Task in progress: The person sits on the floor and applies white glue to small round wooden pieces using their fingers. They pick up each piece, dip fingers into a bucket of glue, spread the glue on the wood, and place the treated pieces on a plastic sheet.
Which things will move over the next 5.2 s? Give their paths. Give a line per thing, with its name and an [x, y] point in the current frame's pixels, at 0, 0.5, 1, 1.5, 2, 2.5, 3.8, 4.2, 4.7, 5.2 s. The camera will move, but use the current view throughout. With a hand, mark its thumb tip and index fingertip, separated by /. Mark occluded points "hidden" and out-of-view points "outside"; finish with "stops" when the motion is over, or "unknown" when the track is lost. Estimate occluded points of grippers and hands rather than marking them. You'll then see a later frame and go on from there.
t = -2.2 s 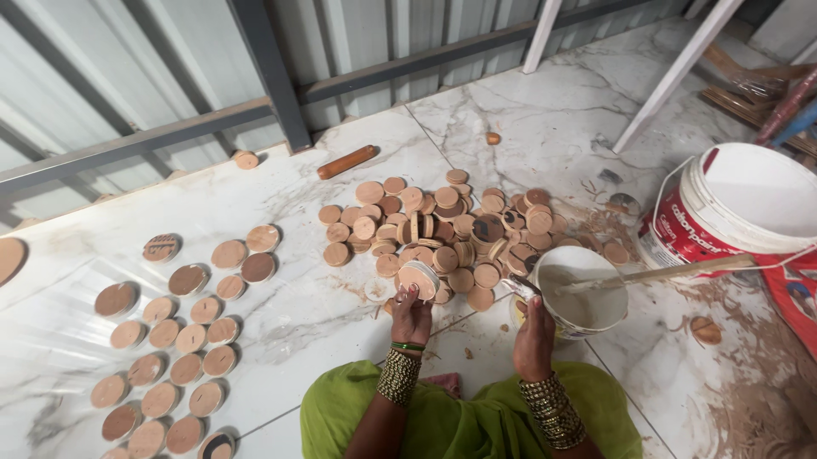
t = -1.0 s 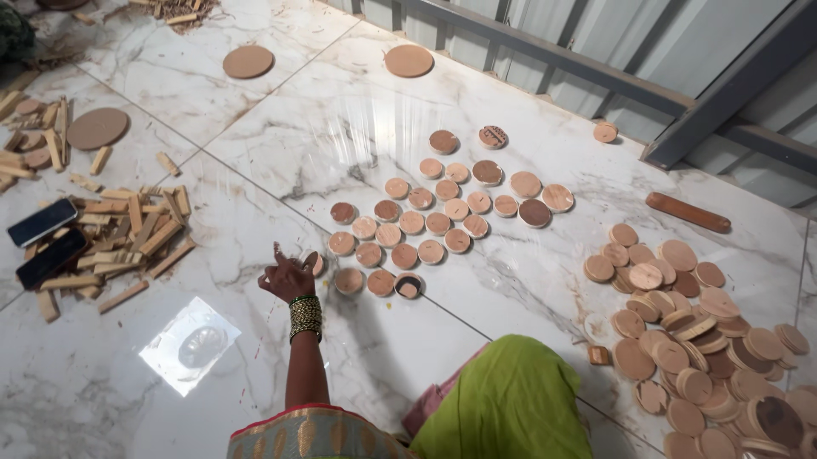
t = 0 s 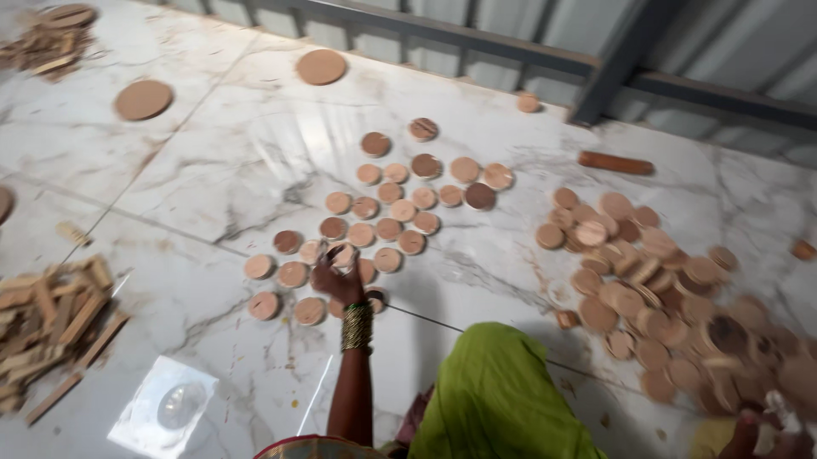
round light wooden disc: [597, 315] [597, 315] [597, 315] [597, 315] [590, 327] [584, 329] [687, 390] [687, 380] [682, 382] [680, 372]
left hand: [357, 248]/[336, 243] [609, 284]/[610, 252] [587, 333]/[587, 290] [580, 333]/[587, 290] [575, 338]/[579, 290] [565, 335]/[576, 288] [634, 404]/[658, 365] [645, 395]/[661, 360] [639, 396]/[656, 358] [638, 384]/[653, 356]
right hand: [765, 423]/[783, 429] outside outside outside outside outside [741, 437]/[751, 398] [690, 429]/[688, 389] [711, 418]/[697, 373] [705, 396]/[706, 359]

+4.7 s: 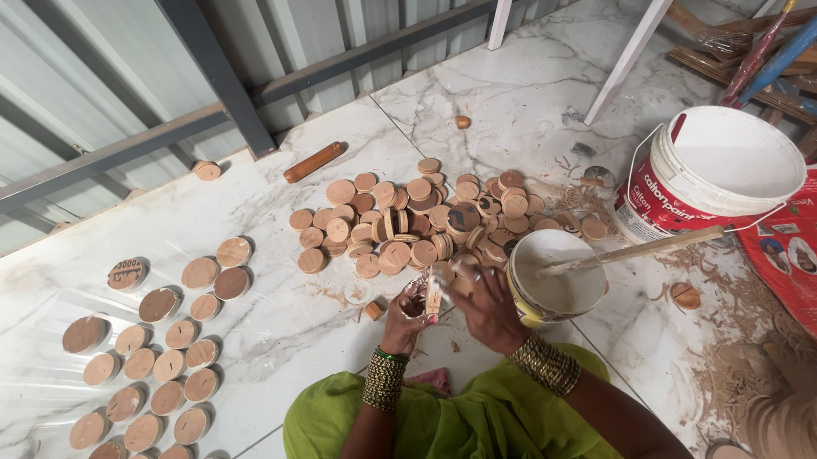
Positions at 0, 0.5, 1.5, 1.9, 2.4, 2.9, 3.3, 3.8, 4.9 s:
left hand: [436, 319]/[428, 279] [431, 310]/[428, 278] [426, 307]/[421, 276] [427, 310]/[426, 286] [421, 308]/[418, 280] [428, 323]/[424, 292] [433, 323]/[430, 295] [443, 322]/[439, 294] [429, 310]/[429, 294]
right hand: [470, 295]/[436, 278] [461, 281]/[438, 260] [474, 294]/[455, 293] [451, 310]/[435, 301] [502, 288]/[493, 293] [513, 294]/[505, 295] [516, 297]/[504, 302] [553, 270]/[535, 267] [463, 311]/[443, 296]

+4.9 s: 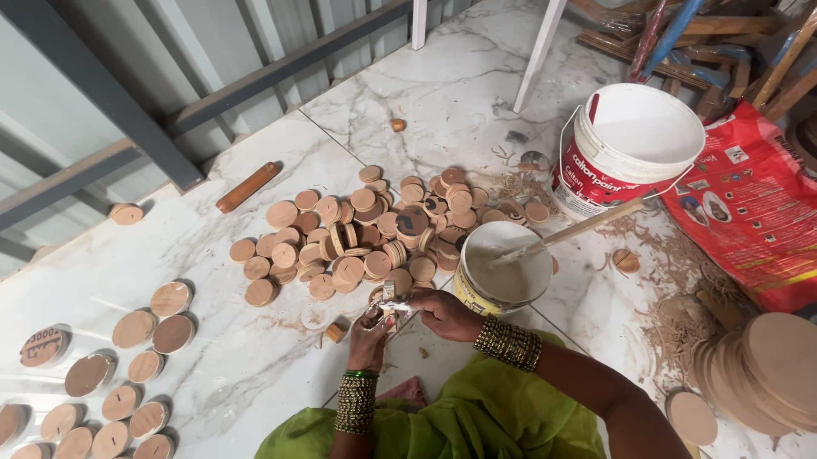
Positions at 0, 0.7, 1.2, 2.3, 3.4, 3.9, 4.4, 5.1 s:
left hand: [391, 320]/[388, 303] [393, 312]/[394, 306] [391, 310]/[393, 302] [377, 307]/[380, 296] [388, 311]/[384, 290] stops
right hand: [423, 316]/[401, 304] [435, 299]/[409, 287] [429, 299]/[397, 290] [429, 312]/[414, 304] [424, 299]/[394, 289] [421, 303]/[389, 296] [419, 301]/[390, 292] [421, 301]/[392, 286]

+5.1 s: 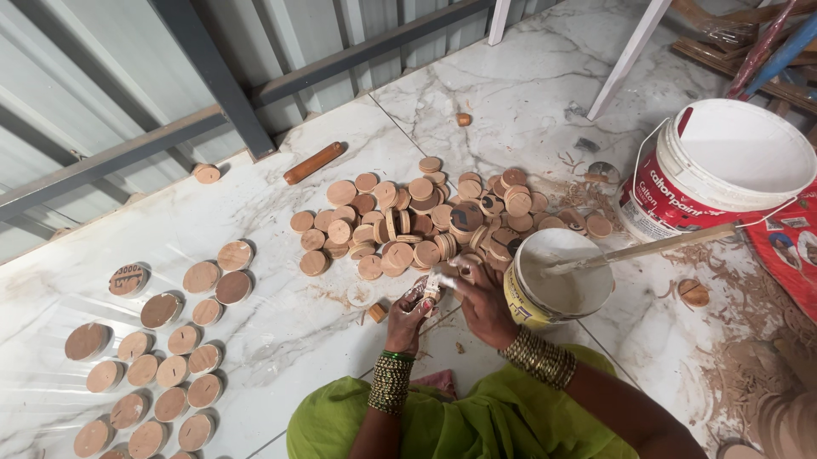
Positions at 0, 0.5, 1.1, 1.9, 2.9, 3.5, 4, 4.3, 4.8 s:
round light wooden disc: [431, 292] [425, 292] [427, 286] [420, 280] [418, 280] [424, 281] [421, 291] stops
left hand: [430, 300]/[427, 281] [427, 299]/[428, 285] [432, 301]/[426, 282] [427, 294]/[419, 281] [429, 295]/[404, 278] [428, 295]/[424, 281] [416, 297]/[418, 287] [414, 307]/[417, 297] [418, 311]/[421, 298]
right hand: [469, 297]/[442, 277] [464, 305]/[436, 286] [472, 286]/[451, 274] [458, 286]/[438, 268] [458, 282]/[456, 266] [461, 291]/[437, 278] [518, 264]/[503, 251] [545, 277]/[527, 267] [519, 287]/[512, 291]

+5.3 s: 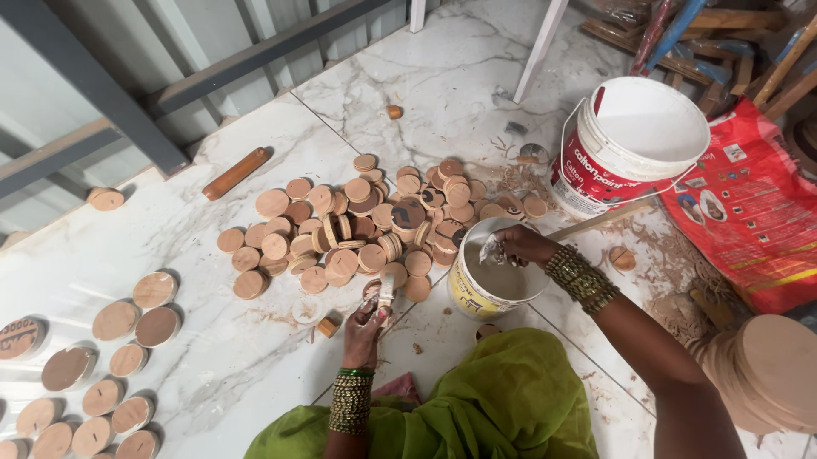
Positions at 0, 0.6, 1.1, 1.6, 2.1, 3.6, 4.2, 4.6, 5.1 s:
left hand: [383, 311]/[384, 297] [394, 306]/[395, 292] [393, 306]/[394, 293] [386, 303]/[389, 293] [383, 301]/[377, 280] [384, 329]/[377, 281] [387, 321]/[364, 276] [386, 309]/[372, 293] [379, 318]/[361, 303]
right hand: [498, 252]/[485, 254] [424, 274]/[405, 266] [422, 286]/[403, 275] [427, 276]/[407, 267] [412, 280]/[399, 268] [420, 275]/[401, 258] [413, 298]/[408, 245] [414, 312]/[403, 251] [470, 279]/[462, 274]

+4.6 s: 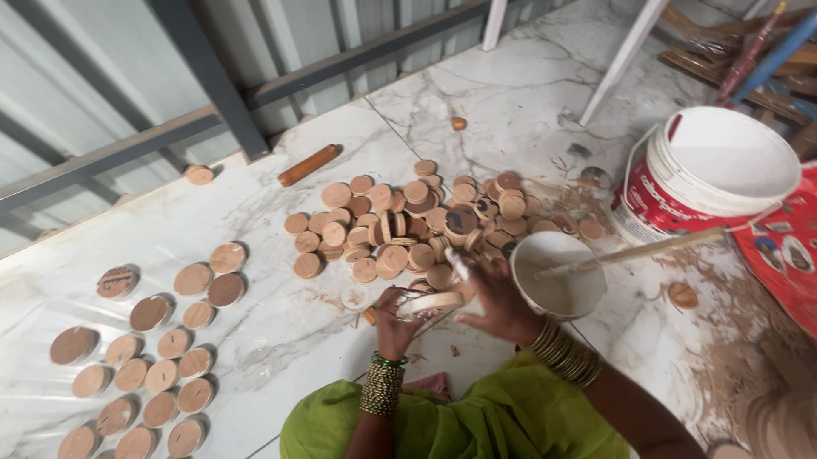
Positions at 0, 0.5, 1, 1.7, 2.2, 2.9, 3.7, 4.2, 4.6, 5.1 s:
round light wooden disc: [431, 303] [425, 309] [425, 305] [437, 304] [422, 297] [419, 297] [421, 294] [415, 296] stops
left hand: [430, 310]/[419, 293] [422, 319]/[406, 302] [426, 314]/[412, 300] [435, 313]/[419, 299] [427, 304]/[408, 297] [424, 304]/[402, 297] [424, 306]/[399, 298] stops
right hand: [459, 316]/[457, 255] [516, 296]/[508, 290] [515, 308]/[504, 305] [561, 275]/[547, 260] [470, 309]/[456, 288] [455, 310]/[446, 278] [458, 306]/[444, 270] [454, 317]/[438, 288] [455, 316]/[440, 289] [455, 309]/[432, 287]

